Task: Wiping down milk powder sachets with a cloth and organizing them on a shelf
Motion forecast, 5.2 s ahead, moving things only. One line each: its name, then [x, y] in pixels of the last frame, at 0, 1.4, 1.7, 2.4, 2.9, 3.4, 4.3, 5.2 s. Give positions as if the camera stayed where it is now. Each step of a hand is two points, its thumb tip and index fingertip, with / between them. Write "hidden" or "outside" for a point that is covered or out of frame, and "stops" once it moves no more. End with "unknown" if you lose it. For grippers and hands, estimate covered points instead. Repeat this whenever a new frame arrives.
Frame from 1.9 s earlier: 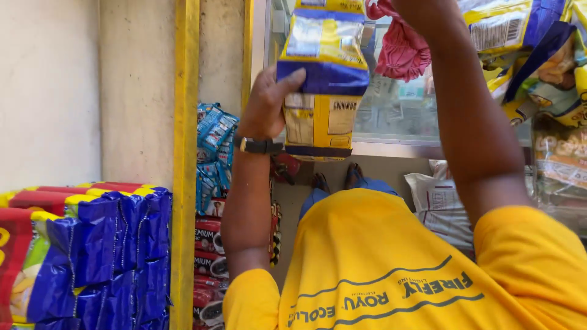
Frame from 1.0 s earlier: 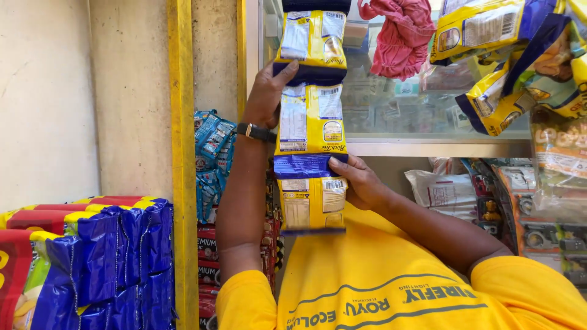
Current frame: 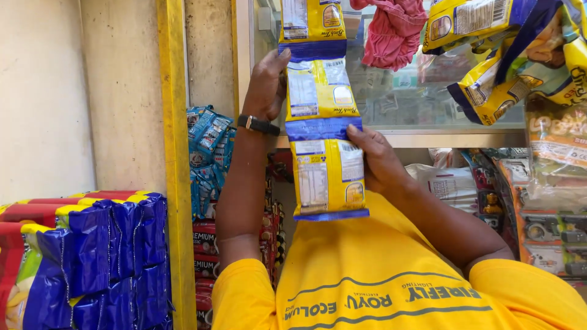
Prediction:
strip of yellow and blue Birch Tree milk powder sachets: [321, 101] [322, 106] [323, 98] [322, 61] [317, 44] [323, 38] [326, 56] [324, 56]
left hand: [290, 50]/[296, 55] [307, 140]/[312, 124] [309, 137]/[314, 120] [313, 90]/[295, 83] [323, 81]/[311, 46] [322, 79]/[315, 47] [306, 56]/[296, 68] [302, 48]/[302, 55]
right hand: [347, 130]/[332, 131] [355, 139]/[345, 117] [342, 146]/[331, 127] [336, 71]/[350, 59] [315, 78]/[324, 30] [316, 78]/[326, 41] [345, 50]/[360, 58] [346, 48]/[347, 52]

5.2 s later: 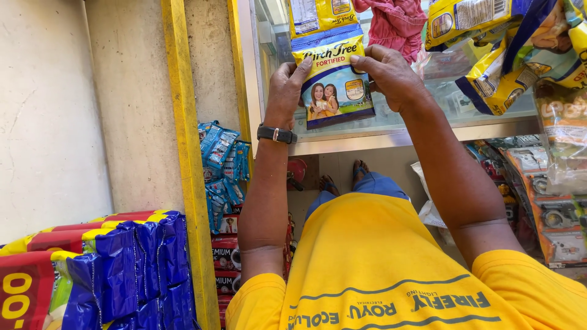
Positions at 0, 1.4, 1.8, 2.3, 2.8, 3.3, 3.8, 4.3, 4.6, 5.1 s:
strip of yellow and blue Birch Tree milk powder sachets: [330, 66] [328, 41] [325, 19] outside outside [333, 53] [341, 89] [333, 71] [335, 62] [329, 77]
left hand: [309, 60]/[307, 66] [309, 49]/[304, 39] [303, 40]/[298, 25] [298, 17]/[293, 6] outside [313, 114]/[310, 108] [324, 144]/[319, 136] [316, 140]/[314, 129] [314, 142]/[312, 128] [314, 163]/[314, 149]
right hand: [351, 56]/[351, 60] [352, 34]/[346, 25] [352, 20]/[346, 7] outside outside [360, 107]/[367, 91] [371, 133]/[377, 128] [403, 52]/[360, 74] [339, 11]/[335, 16] [336, 43]/[335, 35]

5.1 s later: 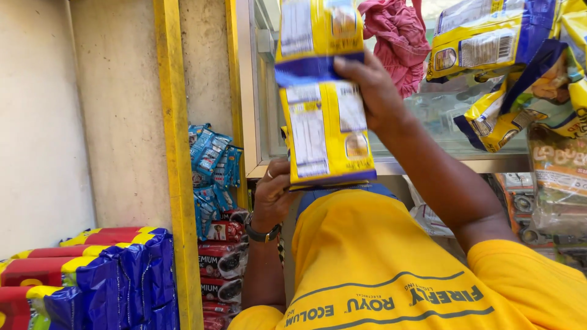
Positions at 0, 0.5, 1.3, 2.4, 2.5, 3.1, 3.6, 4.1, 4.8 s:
strip of yellow and blue Birch Tree milk powder sachets: [325, 101] [324, 138] [328, 137] [325, 148] [325, 149] [325, 136] [327, 144] [325, 131] [322, 151]
left hand: [304, 186]/[304, 173] [303, 195]/[301, 186] [306, 193]/[308, 188] [276, 195]/[278, 168] [274, 189]/[284, 166] [291, 142]/[315, 141] [314, 143]/[325, 138] [317, 152]/[323, 138] [312, 191]/[318, 178]
right hand: [333, 68]/[333, 56] [338, 105]/[348, 79] [352, 144]/[350, 147] [343, 169]/[349, 156] [343, 170]/[349, 156] [343, 167]/[349, 150] [346, 171]/[351, 156] [348, 173]/[352, 160] [356, 201]/[354, 194]

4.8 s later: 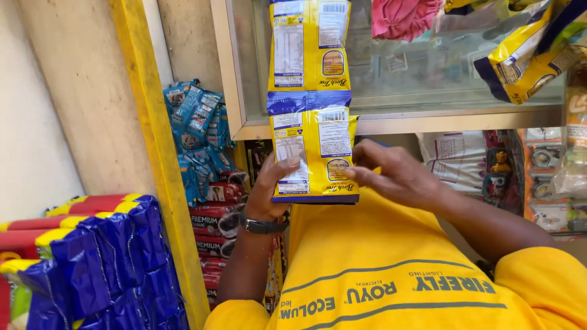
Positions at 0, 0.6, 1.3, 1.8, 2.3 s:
left hand: [301, 157]/[309, 141] [295, 162]/[302, 136] [291, 154]/[301, 141] [290, 157]/[298, 144] [286, 153]/[297, 139]
right hand: [352, 167]/[350, 159] [318, 184]/[300, 131] [344, 152]/[323, 144] [337, 148]/[320, 142] [335, 154]/[322, 141]

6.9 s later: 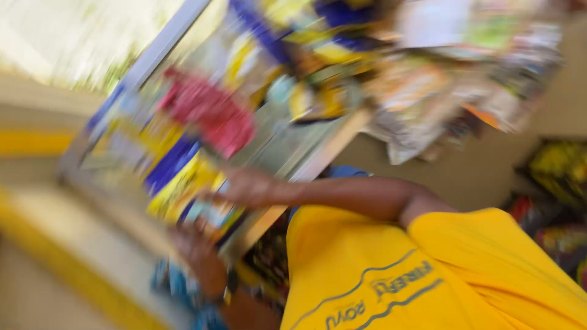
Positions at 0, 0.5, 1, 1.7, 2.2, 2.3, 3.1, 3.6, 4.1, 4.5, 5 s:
strip of yellow and blue Birch Tree milk powder sachets: [179, 179] [171, 213] [169, 209] [170, 210] [170, 211] [167, 214] [168, 210] [161, 209] [141, 212] [162, 215] [165, 217]
left hand: [192, 243]/[182, 226] [180, 245]/[168, 238] [179, 239]/[166, 233] [171, 245]/[166, 233] [162, 250]/[162, 235] [153, 253]/[155, 238] [134, 221]/[144, 216] [134, 220]/[137, 211] [131, 238]/[117, 230] [172, 252]/[146, 245] [200, 240]/[138, 256]
right hand: [197, 196]/[201, 187] [182, 218]/[207, 204] [191, 276]/[151, 221] [189, 243]/[154, 207] [197, 241]/[170, 211] [188, 212]/[180, 174] [139, 214]/[173, 193] [145, 209]/[154, 187] [157, 221]/[140, 187] [200, 221]/[185, 188] [196, 234]/[182, 174]

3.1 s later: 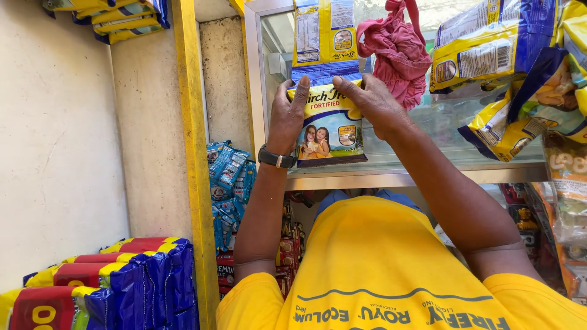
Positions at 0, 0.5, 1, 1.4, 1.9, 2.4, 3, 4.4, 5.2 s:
strip of yellow and blue Birch Tree milk powder sachets: [327, 93] [327, 88] [326, 75] [329, 92] [330, 96] [331, 100] [332, 104] [326, 112] [317, 57]
left hand: [313, 76]/[297, 80] [309, 76]/[302, 72] [305, 86]/[292, 70] [314, 125]/[297, 101] [328, 138]/[278, 103] [329, 136]/[292, 107] [331, 146]/[298, 102] [316, 114]/[304, 102] [301, 9]/[310, 38]
right hand: [322, 75]/[338, 85] [330, 76]/[340, 67] [331, 93]/[345, 57] [343, 126]/[359, 92] [337, 132]/[382, 79] [333, 137]/[364, 94] [338, 135]/[364, 92] [330, 90]/[350, 65] outside

